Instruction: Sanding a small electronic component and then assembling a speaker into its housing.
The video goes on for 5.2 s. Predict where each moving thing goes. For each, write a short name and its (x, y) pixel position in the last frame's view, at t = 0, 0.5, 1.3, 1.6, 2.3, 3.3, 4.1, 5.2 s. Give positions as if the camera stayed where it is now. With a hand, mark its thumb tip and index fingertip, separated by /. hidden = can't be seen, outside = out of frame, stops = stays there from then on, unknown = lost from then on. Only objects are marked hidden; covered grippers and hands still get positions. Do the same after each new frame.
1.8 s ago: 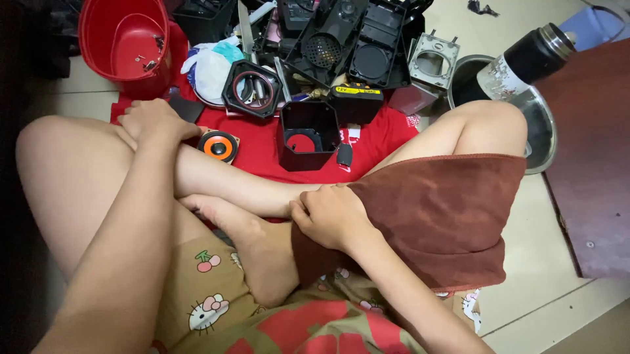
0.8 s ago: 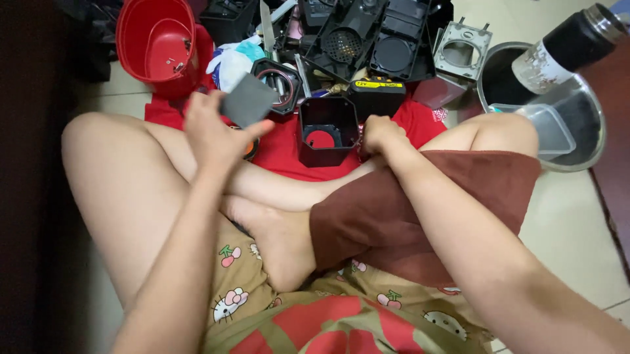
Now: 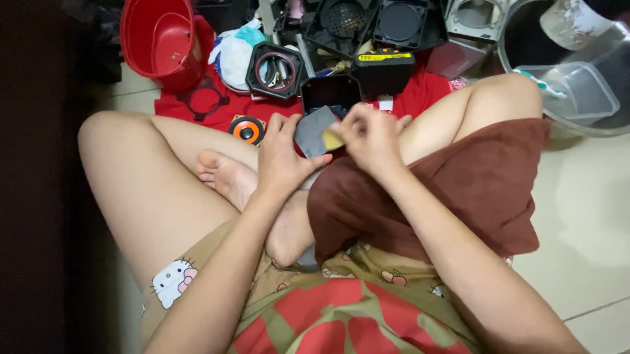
small yellow and black sandpaper piece: (333, 139) (323, 147) (328, 132) (333, 125) (323, 125) (320, 118) (313, 129) (314, 141)
left hand: (328, 162)/(300, 119) (322, 165)/(299, 122) (323, 166)/(299, 124) (323, 166)/(301, 123) (320, 166)/(300, 122) (318, 167)/(300, 117) (319, 167)/(295, 102) (318, 166)/(303, 116)
right hand: (331, 126)/(341, 131) (323, 140)/(333, 139) (333, 123)/(340, 127) (330, 122)/(342, 128) (332, 124)/(331, 120) (324, 120)/(337, 118) (323, 126)/(315, 124) (314, 141)/(320, 138)

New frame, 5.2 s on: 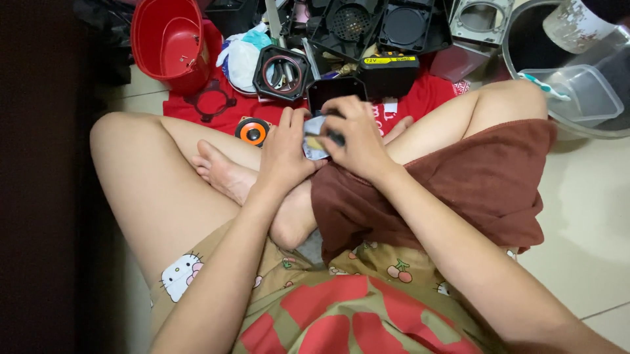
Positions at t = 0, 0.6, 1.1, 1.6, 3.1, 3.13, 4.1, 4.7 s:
flat gray square plate: (316, 137) (324, 137) (320, 142) (321, 144) (327, 151) (327, 151) (315, 140) (322, 153)
small yellow and black sandpaper piece: (320, 142) (340, 115) (325, 127) (323, 128) (320, 136) (321, 136) (312, 158) (316, 157)
left hand: (324, 166)/(310, 117) (326, 169)/(310, 122) (320, 167)/(302, 104) (320, 169)/(305, 101) (329, 170)/(317, 113) (329, 171)/(318, 113) (277, 117)/(340, 102) (305, 118)/(345, 119)
right hand: (320, 141)/(327, 138) (342, 116)/(349, 117) (327, 125)/(333, 125) (323, 126)/(330, 125) (321, 136)/(329, 134) (322, 137)/(330, 134) (315, 148)/(321, 145) (318, 145)/(319, 149)

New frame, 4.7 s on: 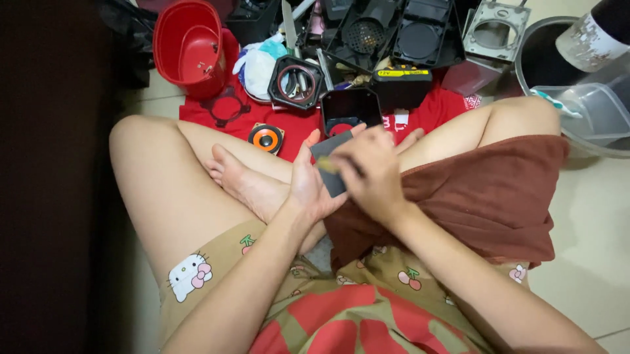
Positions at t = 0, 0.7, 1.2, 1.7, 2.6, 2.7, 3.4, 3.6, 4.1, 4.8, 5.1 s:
flat gray square plate: (333, 160) (336, 171) (335, 172) (332, 176) (336, 164) (328, 154) (326, 156) (325, 158) (329, 161) (319, 162) (319, 165)
small yellow and black sandpaper piece: (328, 164) (331, 151) (329, 150) (319, 152) (346, 139) (321, 167) (315, 162) (317, 161) (347, 151) (327, 137) (324, 137)
left hand: (318, 126)/(357, 128) (324, 128)/(354, 139) (307, 128)/(350, 143) (308, 128)/(351, 140) (307, 136)/(350, 133) (300, 130)/(354, 123) (307, 127)/(352, 124) (306, 126)/(349, 123) (301, 130)/(348, 116) (290, 132)/(334, 119) (298, 134)/(340, 120)
right hand: (331, 152)/(331, 156) (337, 142)/(339, 144) (334, 144)/(335, 145) (324, 142)/(324, 146) (350, 137)/(350, 134) (325, 159)/(324, 159) (314, 154)/(312, 154) (321, 150)/(321, 155) (345, 148)/(350, 150) (329, 135)/(329, 140) (331, 130)/(329, 140)

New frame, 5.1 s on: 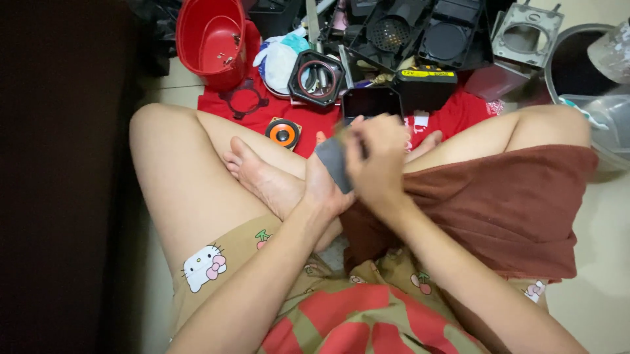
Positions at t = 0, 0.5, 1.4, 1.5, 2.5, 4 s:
flat gray square plate: (335, 161) (335, 155) (337, 151) (337, 152) (335, 145) (344, 156)
small yellow and black sandpaper piece: (343, 132) (345, 147) (343, 169) (360, 157) (326, 167) (367, 138)
right hand: (350, 125)/(348, 136) (347, 143)/(348, 145) (350, 166)/(355, 166) (359, 155)/(364, 158) (328, 169)/(331, 168) (370, 140)/(374, 138)

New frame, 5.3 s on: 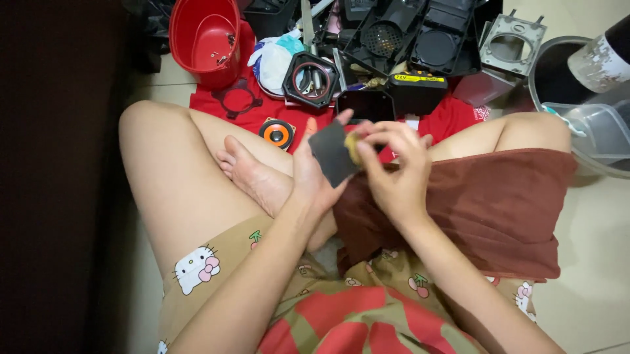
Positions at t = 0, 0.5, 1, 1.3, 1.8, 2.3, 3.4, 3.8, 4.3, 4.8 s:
flat gray square plate: (333, 153) (353, 143) (339, 156) (338, 165) (333, 168) (336, 159) (335, 158) (340, 160) stops
small yellow and black sandpaper piece: (353, 147) (372, 154) (338, 163) (349, 141) (335, 151) (344, 164) (340, 187) (344, 162) (357, 157) (340, 164)
left hand: (308, 116)/(348, 109) (309, 103)/(344, 118) (297, 134)/(357, 120) (295, 132)/(359, 118) (303, 133)/(357, 121) (298, 132)/(353, 116) (296, 126)/(338, 123) (316, 120)/(351, 131) (302, 127)/(358, 117) (308, 125)/(363, 118)
right hand: (358, 143)/(363, 147) (376, 150)/(376, 151) (335, 161)/(341, 162) (346, 142)/(355, 152) (333, 145)/(343, 154) (337, 161)/(347, 165) (338, 180)/(345, 182) (344, 162)/(354, 166) (355, 154)/(364, 161) (343, 159)/(354, 165)

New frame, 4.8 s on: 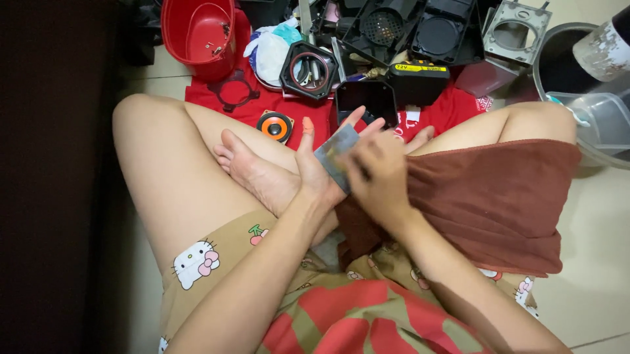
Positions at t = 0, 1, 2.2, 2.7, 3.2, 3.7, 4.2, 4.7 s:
flat gray square plate: (337, 154) (333, 162) (337, 149) (333, 153) (335, 156) (346, 164) (352, 177) (359, 179)
small yellow and black sandpaper piece: (336, 156) (329, 140) (333, 175) (362, 157) (343, 151) (359, 136) (343, 153) (350, 158)
left hand: (303, 118)/(359, 109) (293, 123)/(361, 108) (287, 120)/(350, 103) (276, 125)/(333, 104) (288, 119)/(353, 104) (306, 116)/(369, 111) (311, 121)/(371, 129) (319, 122)/(381, 137)
right hand: (339, 151)/(350, 158) (326, 136)/(336, 144) (331, 173)/(337, 175) (361, 151)/(367, 154) (345, 143)/(350, 147) (363, 126)/(367, 132) (339, 143)/(343, 145) (350, 153)/(352, 151)

